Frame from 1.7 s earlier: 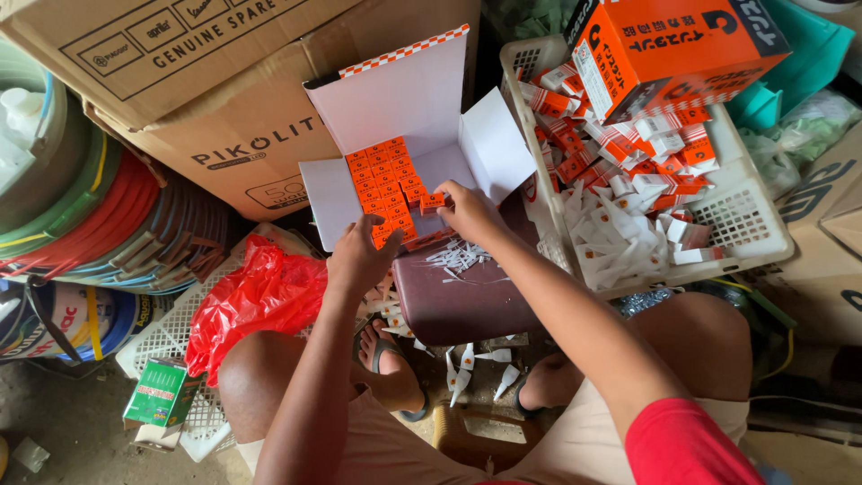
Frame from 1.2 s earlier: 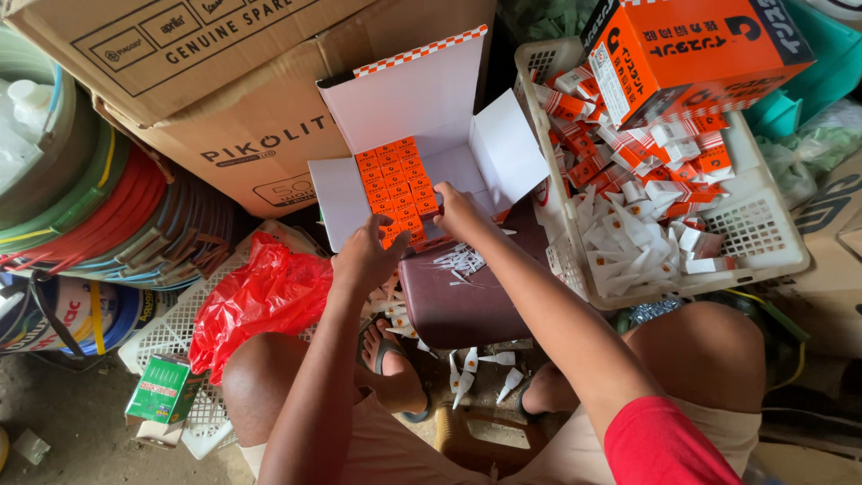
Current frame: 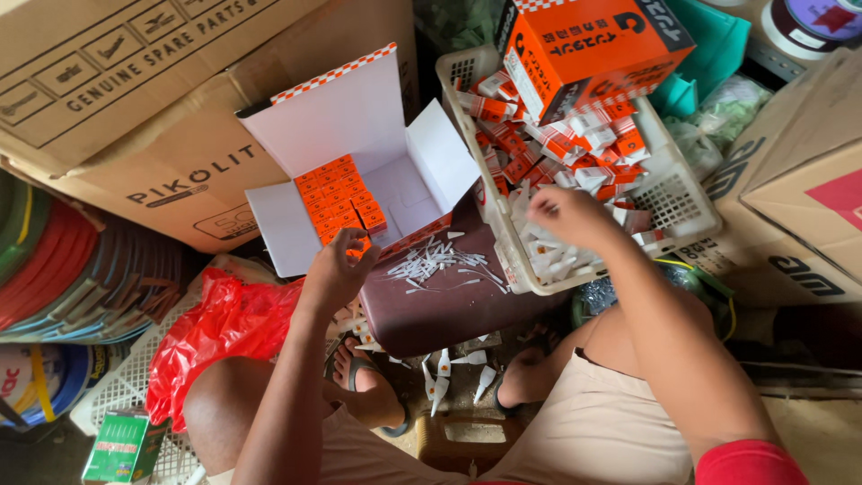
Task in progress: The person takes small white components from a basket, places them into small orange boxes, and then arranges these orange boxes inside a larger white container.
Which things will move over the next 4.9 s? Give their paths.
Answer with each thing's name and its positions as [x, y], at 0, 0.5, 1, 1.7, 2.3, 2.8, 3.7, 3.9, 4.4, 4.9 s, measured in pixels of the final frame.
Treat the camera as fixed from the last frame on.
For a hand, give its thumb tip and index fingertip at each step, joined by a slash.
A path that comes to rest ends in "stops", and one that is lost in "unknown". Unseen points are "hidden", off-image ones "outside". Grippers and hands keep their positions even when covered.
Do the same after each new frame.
small orange glue box: [633, 220] [628, 206] [622, 189] [415, 242] [404, 264] [450, 255] [439, 258] [428, 251] stops
white glue tube: hidden hidden hidden hidden hidden [563, 205] [468, 258] [471, 265] [493, 249] [486, 269]
left hand: [382, 252]/[366, 235] [471, 245]/[463, 224] [497, 251]/[495, 227] [409, 246]/[412, 230] [396, 267]/[407, 252] [460, 272]/[451, 231] [454, 277]/[428, 245] [444, 263]/[416, 236] [447, 274]/[416, 243] [439, 276]/[421, 237]
right hand: [532, 219]/[531, 211] [617, 227]/[614, 210] [639, 189]/[649, 166] [445, 292]/[440, 268] [553, 240]/[542, 237] [554, 214]/[553, 208] [462, 260]/[462, 256] [458, 260]/[442, 255] [457, 257]/[457, 234] [448, 238]/[444, 245]

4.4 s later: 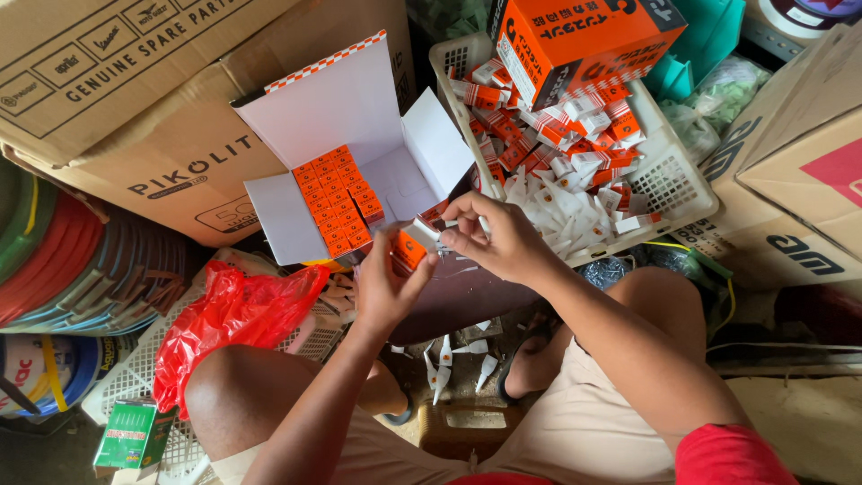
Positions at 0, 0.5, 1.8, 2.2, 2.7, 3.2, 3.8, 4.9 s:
small orange glue box: [415, 244] [417, 240] [408, 237] [406, 241] [377, 231] [392, 235] [396, 240] [374, 225]
white glue tube: [481, 229] [477, 251] [425, 228] hidden hidden hidden hidden hidden
left hand: [437, 257]/[407, 228] [430, 259]/[411, 221] [422, 250]/[408, 218] [414, 259]/[406, 221] [390, 243]/[371, 210] [402, 250]/[386, 212] [406, 254]/[393, 217] [386, 243]/[366, 208]
right hand: [445, 238]/[445, 216] [438, 222]/[435, 229] [428, 215]/[423, 213] [421, 235]/[425, 231] [440, 266]/[444, 267] [453, 268]/[459, 276] [448, 216]/[443, 210] [429, 237]/[432, 234]

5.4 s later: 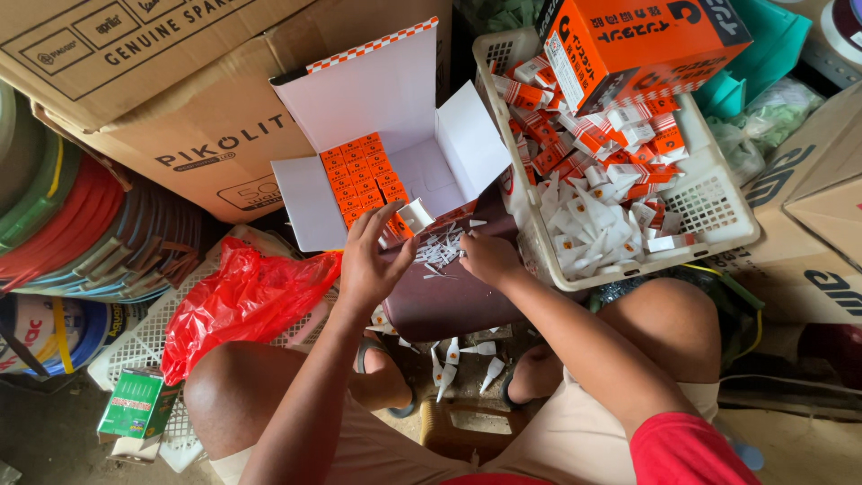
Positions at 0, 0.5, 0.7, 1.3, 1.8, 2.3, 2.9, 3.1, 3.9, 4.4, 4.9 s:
small orange glue box: [407, 221] [411, 223] [412, 224] [421, 227] [442, 240] [447, 229] [450, 232] [451, 235] [447, 235] [437, 233] [440, 232]
thin white nozzle tip: hidden [461, 237] [460, 232] [452, 212] hidden hidden hidden hidden hidden hidden hidden
left hand: [415, 239]/[400, 201] [417, 241]/[402, 202] [419, 243]/[405, 203] [430, 242]/[418, 203] [454, 257]/[447, 218] [455, 248]/[442, 208] [460, 252]/[440, 211] [463, 252]/[445, 212] [462, 252]/[451, 218] [452, 246]/[434, 211] [455, 252]/[434, 220]
right hand: [466, 261]/[470, 253] [464, 255]/[466, 253] [465, 250]/[470, 246] [463, 216]/[461, 206] [458, 229]/[453, 215] [479, 231]/[457, 200] [469, 249]/[452, 207] [472, 235]/[455, 207] [463, 230]/[454, 211] [451, 227]/[439, 205] [453, 234]/[438, 210]

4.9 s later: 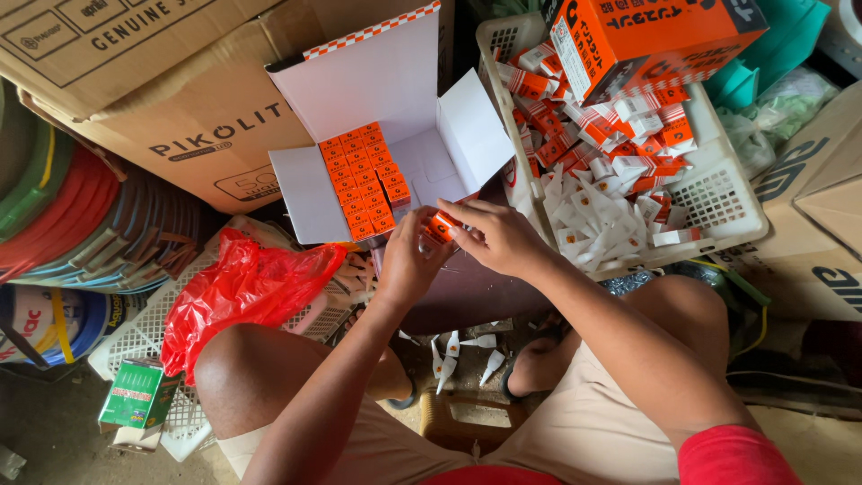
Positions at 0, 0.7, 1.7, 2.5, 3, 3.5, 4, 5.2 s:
small orange glue box: [440, 226] [452, 219] [459, 210] [408, 200] [398, 201] [404, 208] stops
left hand: [456, 246]/[435, 213] [444, 220]/[444, 209] [336, 192]/[344, 190] [325, 187]/[333, 186] [338, 185]/[345, 184] [372, 176]/[380, 178] [413, 174]/[418, 176] [410, 186]/[416, 190]
right hand: [454, 228]/[439, 204] [462, 227]/[443, 191] [470, 216]/[468, 193] [412, 203]/[411, 190] [408, 208]/[407, 194] [483, 214]/[476, 195] [653, 179]/[650, 172] [654, 153]/[669, 144]

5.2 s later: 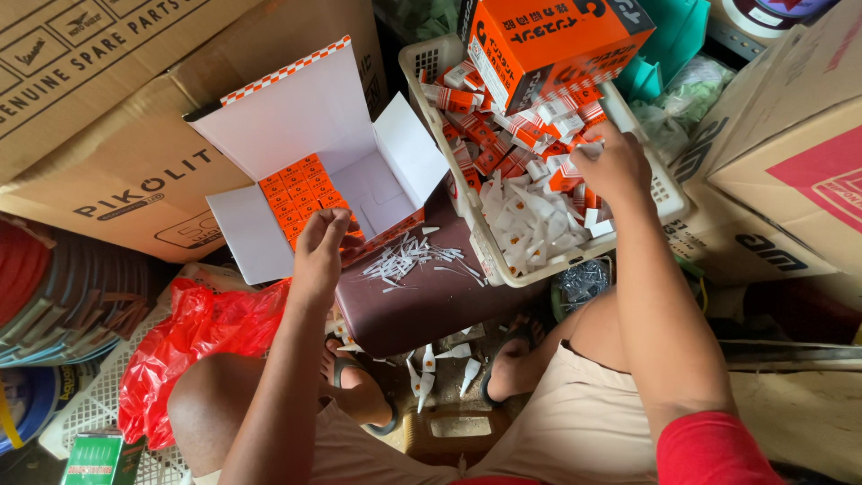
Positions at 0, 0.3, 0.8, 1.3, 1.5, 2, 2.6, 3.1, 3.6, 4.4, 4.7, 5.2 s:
small orange glue box: [571, 164] [518, 160] [385, 229] [410, 258] [420, 257] [396, 250] [400, 251] [394, 241] [398, 242] [401, 256] [403, 260] [357, 249]
white glue tube: hidden hidden hidden hidden hidden hidden hidden hidden [516, 208] [437, 240] [426, 253] hidden
left hand: [345, 214]/[353, 217] [357, 232]/[363, 228] [416, 239]/[382, 216] [419, 285]/[400, 245] [426, 280]/[429, 259] [414, 269]/[385, 222] [430, 265]/[409, 226] [409, 259]/[385, 228] [415, 261]/[396, 222] [415, 272]/[406, 233] [418, 275]/[409, 238] [367, 267]/[350, 234]
right hand: [574, 152]/[587, 141] [559, 140]/[558, 144] [425, 238]/[411, 233] [430, 223]/[430, 232] [435, 237]/[423, 246] [430, 238]/[428, 230] [422, 255]/[422, 244] [527, 206]/[524, 200] [521, 220]/[514, 208] [446, 246]/[434, 230] [426, 260]/[422, 245] [433, 257]/[433, 253]

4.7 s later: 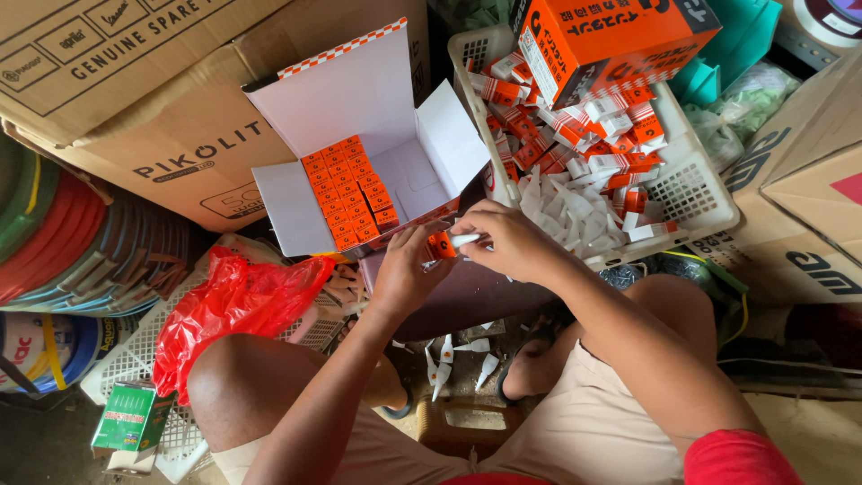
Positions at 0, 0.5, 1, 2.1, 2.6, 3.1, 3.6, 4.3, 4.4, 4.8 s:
small orange glue box: [439, 245] [395, 230] [380, 229] [411, 242] [412, 243] [392, 230] [404, 246] [404, 238] [407, 236] [416, 246]
left hand: [453, 261]/[447, 224] [403, 249]/[389, 215] [391, 248]/[373, 212] [412, 261]/[409, 224] [418, 262]/[413, 225] [397, 250]/[386, 215] [408, 261]/[400, 227] [419, 256]/[404, 222] [418, 256]/[402, 221] [428, 261]/[417, 224]
right hand: [463, 247]/[460, 232] [466, 246]/[466, 243] [481, 260]/[485, 269] [452, 238]/[457, 234] [439, 230]/[432, 221] [460, 246]/[455, 258] [450, 248]/[455, 252] [438, 221]/[442, 223] [436, 214]/[439, 206] [432, 226]/[424, 220]

